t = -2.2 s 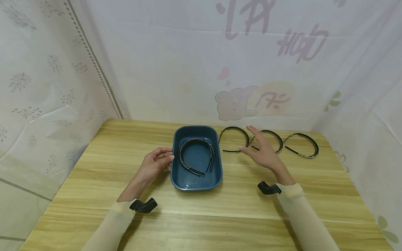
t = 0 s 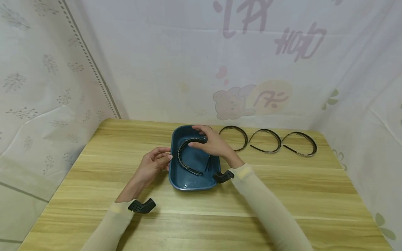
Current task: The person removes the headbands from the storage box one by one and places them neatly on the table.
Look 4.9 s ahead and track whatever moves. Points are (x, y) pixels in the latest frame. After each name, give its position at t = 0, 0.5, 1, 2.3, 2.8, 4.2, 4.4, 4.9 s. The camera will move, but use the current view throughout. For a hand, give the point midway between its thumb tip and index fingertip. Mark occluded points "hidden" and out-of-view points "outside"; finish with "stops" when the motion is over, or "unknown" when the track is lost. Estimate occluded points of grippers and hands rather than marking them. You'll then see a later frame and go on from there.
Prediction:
black toothed headband: (195, 155) (195, 155) (195, 155) (193, 154) (189, 151) (187, 136) (188, 133) (195, 130)
right hand: (186, 135) (183, 137) (181, 139) (184, 137) (184, 134) (194, 122) (197, 121) (206, 120)

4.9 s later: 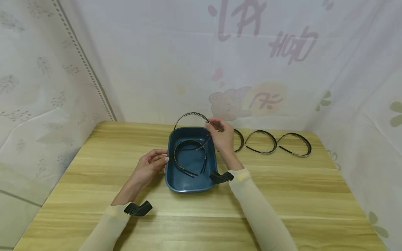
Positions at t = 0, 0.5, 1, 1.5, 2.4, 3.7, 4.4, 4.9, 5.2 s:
black toothed headband: (192, 131) (208, 129) (224, 131) (236, 137) (238, 157) (239, 169) stops
right hand: (203, 122) (219, 122) (235, 124) (248, 133) (249, 152) (248, 160) (244, 153) (235, 149) (230, 147)

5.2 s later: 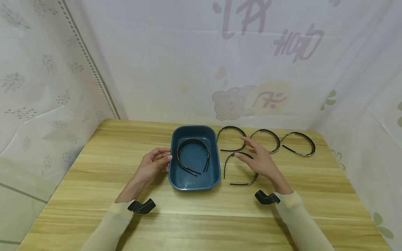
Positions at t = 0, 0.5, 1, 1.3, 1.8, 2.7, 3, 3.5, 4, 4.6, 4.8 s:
right hand: (233, 146) (222, 143) (210, 141) (202, 139) (192, 137) (181, 136) (181, 138) (184, 140) (184, 139) (183, 134) (184, 132)

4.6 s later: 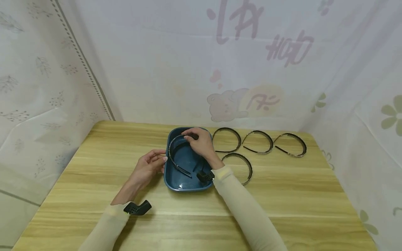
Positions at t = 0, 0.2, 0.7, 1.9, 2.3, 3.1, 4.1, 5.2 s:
black toothed headband: (185, 153) (184, 151) (184, 145) (218, 130) (231, 132) (259, 142) (272, 166) (271, 171)
right hand: (178, 135) (179, 133) (184, 127) (225, 118) (240, 122) (270, 136) (282, 160) (279, 159)

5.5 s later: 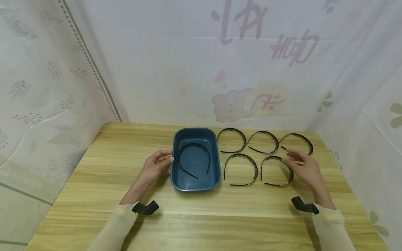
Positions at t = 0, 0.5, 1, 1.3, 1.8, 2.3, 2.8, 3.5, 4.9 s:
right hand: (282, 155) (267, 149) (252, 144) (243, 141) (225, 138) (209, 136) (195, 136) (182, 140) (184, 145)

